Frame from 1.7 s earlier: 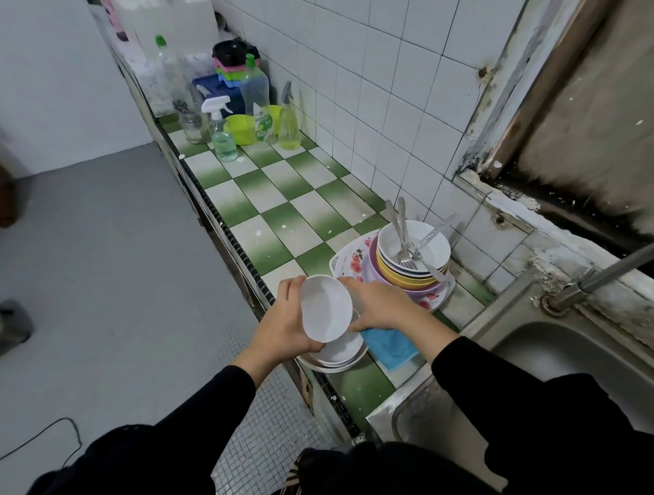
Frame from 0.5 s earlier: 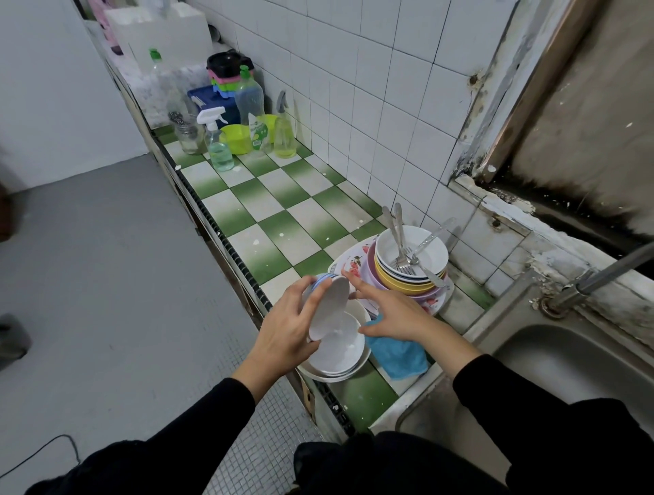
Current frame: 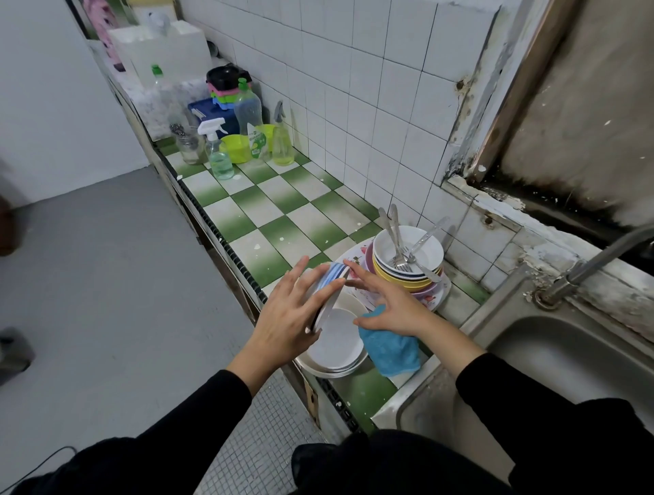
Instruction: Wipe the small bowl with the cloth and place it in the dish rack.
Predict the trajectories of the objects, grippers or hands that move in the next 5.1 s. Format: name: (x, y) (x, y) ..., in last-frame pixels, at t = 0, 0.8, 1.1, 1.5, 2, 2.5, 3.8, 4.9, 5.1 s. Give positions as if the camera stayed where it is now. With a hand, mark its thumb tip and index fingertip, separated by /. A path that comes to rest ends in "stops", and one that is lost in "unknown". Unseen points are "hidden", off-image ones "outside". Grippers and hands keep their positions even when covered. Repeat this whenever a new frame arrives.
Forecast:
small white bowl with blue stripes: (327, 294) (314, 291) (315, 276) (308, 286) (306, 275) (283, 270) (289, 243) (333, 254) (307, 241)
blue cloth: (390, 347) (331, 274) (328, 296) (324, 309) (314, 289) (304, 289) (316, 266) (344, 232) (331, 262)
left hand: (320, 326)/(336, 274) (348, 330)/(305, 252) (343, 320)/(301, 240) (338, 335)/(298, 247) (337, 326)/(291, 232) (321, 324)/(275, 222) (323, 301)/(281, 191) (359, 306)/(317, 195) (342, 302)/(302, 190)
right hand: (354, 323)/(346, 258) (333, 270)/(336, 243) (345, 297)/(305, 290) (322, 305)/(295, 287) (300, 289)/(283, 254) (306, 296)/(271, 284) (344, 269)/(294, 276) (367, 234)/(324, 235) (360, 262)/(311, 270)

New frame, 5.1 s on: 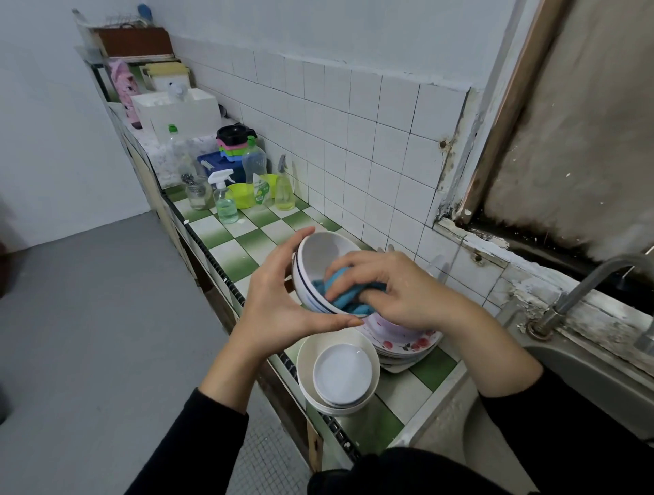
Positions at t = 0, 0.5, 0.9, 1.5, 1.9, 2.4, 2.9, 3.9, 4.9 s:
small white bowl with blue stripes: (329, 272) (337, 286) (322, 283) (317, 285) (311, 284) (330, 324) (321, 299) (332, 283) (323, 274)
blue cloth: (347, 292) (340, 268) (334, 297) (338, 286) (348, 297) (363, 294) (389, 235) (346, 298) (370, 299)
left hand: (362, 324)/(322, 231) (367, 329)/(326, 238) (352, 335)/(313, 239) (341, 331)/(301, 240) (342, 335)/(301, 242) (323, 307)/(320, 277) (310, 286)/(305, 264) (310, 270)/(314, 254) (297, 259)/(296, 249)
right hand: (372, 292)/(330, 298) (336, 263)/(335, 244) (330, 298)/(313, 283) (351, 272)/(323, 290) (338, 315)/(310, 296) (358, 336)/(329, 303) (375, 248)/(383, 213) (340, 311)/(333, 301) (367, 290)/(364, 266)

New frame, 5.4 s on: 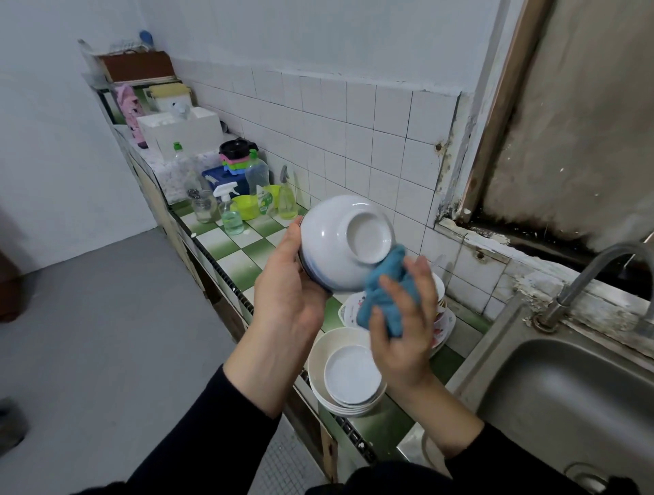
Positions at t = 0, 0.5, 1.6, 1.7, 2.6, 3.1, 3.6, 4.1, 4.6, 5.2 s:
small white bowl with blue stripes: (345, 243) (337, 257) (339, 269) (335, 268) (331, 262) (317, 242) (325, 238) (356, 259) (336, 268) (320, 265)
blue cloth: (386, 293) (416, 275) (380, 256) (365, 257) (360, 247) (353, 270) (365, 281) (404, 247) (393, 207) (318, 262)
left hand: (304, 224)/(310, 221) (292, 237)/(297, 232) (309, 254)/(313, 243) (305, 254)/(307, 242) (303, 256)/(303, 242) (280, 237)/(283, 222) (274, 229)/(285, 222) (321, 254)/(313, 217) (359, 305)/(319, 238) (362, 310)/(308, 224)
right hand: (386, 289)/(393, 256) (435, 275)/(460, 244) (360, 248)/(350, 231) (343, 261)/(333, 243) (350, 241)/(347, 219) (348, 268)/(350, 244) (385, 248)/(385, 218) (411, 203)/(390, 209) (389, 162)/(380, 158) (312, 275)/(297, 252)

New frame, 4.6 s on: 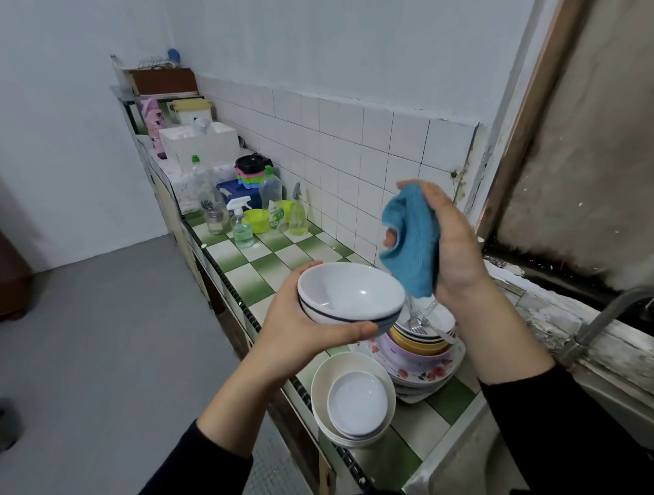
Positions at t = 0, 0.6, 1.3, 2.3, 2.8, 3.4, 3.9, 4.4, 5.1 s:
small white bowl with blue stripes: (350, 298) (333, 296) (330, 310) (306, 281) (405, 321) outside hidden hidden hidden
blue cloth: (412, 240) (332, 290) (349, 327) (341, 303) (441, 338) hidden hidden hidden hidden
left hand: (374, 341)/(334, 266) (376, 345)/(324, 251) (369, 363)/(324, 264) (346, 336)/(320, 248) (443, 379)/(407, 272) outside unknown
right hand: (410, 195)/(400, 190) (325, 303)/(310, 279) (327, 312)/(310, 306) (336, 292)/(320, 282) (461, 326)/(442, 310) outside unknown

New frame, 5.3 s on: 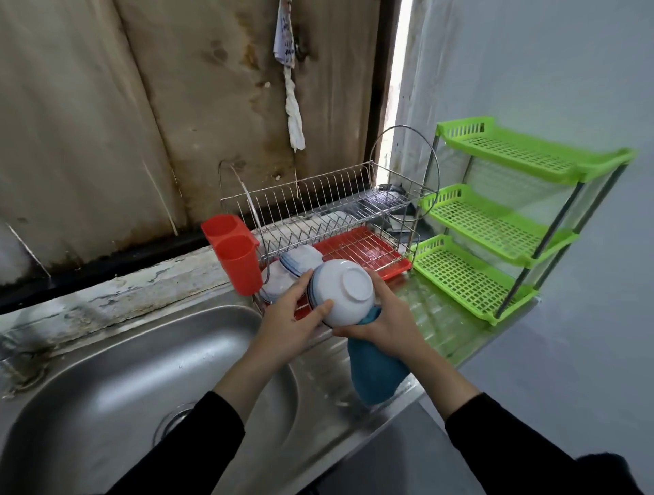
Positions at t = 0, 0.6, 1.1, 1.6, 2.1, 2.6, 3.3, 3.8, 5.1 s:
small white bowl with blue stripes: (340, 293) (351, 250) (338, 248) (334, 250) (333, 252) (332, 250) (328, 254) (328, 254) hidden
blue cloth: (376, 363) (375, 293) (357, 287) (357, 287) (357, 288) (358, 289) (298, 391) outside outside
left hand: (335, 299)/(319, 264) (322, 278)/(290, 250) (324, 274)/(297, 255) (318, 271)/(292, 247) (318, 273)/(293, 246) (311, 277)/(293, 247) (220, 430)/(192, 396) outside outside
right hand: (334, 331)/(355, 271) (345, 269)/(355, 250) (332, 259)/(342, 253) (329, 258)/(338, 256) (328, 256)/(337, 255) (336, 264)/(351, 247) (257, 377)/(260, 373) outside outside

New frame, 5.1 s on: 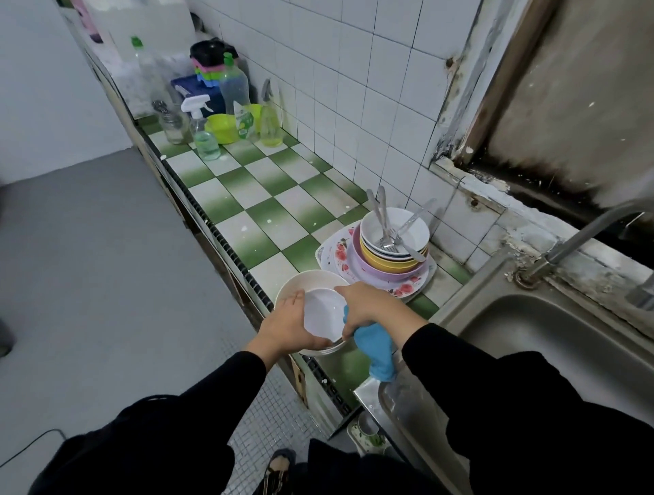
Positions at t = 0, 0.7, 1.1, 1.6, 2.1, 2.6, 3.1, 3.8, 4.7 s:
blue cloth: (375, 348) (371, 348) (371, 347) (371, 342) (366, 339) (373, 331) (371, 320) (373, 277) (268, 209)
small white bowl with blue stripes: (324, 315) (321, 310) (318, 305) (308, 294) (306, 286) (311, 277) (315, 265) (316, 250) (265, 210)
left hand: (333, 339)/(301, 283) (325, 340)/(308, 278) (319, 339)/(313, 271) (305, 329)/(300, 262) (305, 324)/(302, 254) (301, 308)/(315, 248) (297, 290)/(322, 238) (319, 294)/(308, 208) (307, 257)/(258, 167)
right hand: (344, 339)/(339, 293) (330, 338)/(335, 293) (329, 331)/(332, 285) (335, 320)/(330, 266) (332, 314)/(330, 252) (336, 301)/(336, 240) (343, 281)/(343, 235) (367, 219)/(372, 196) (281, 220)/(249, 190)

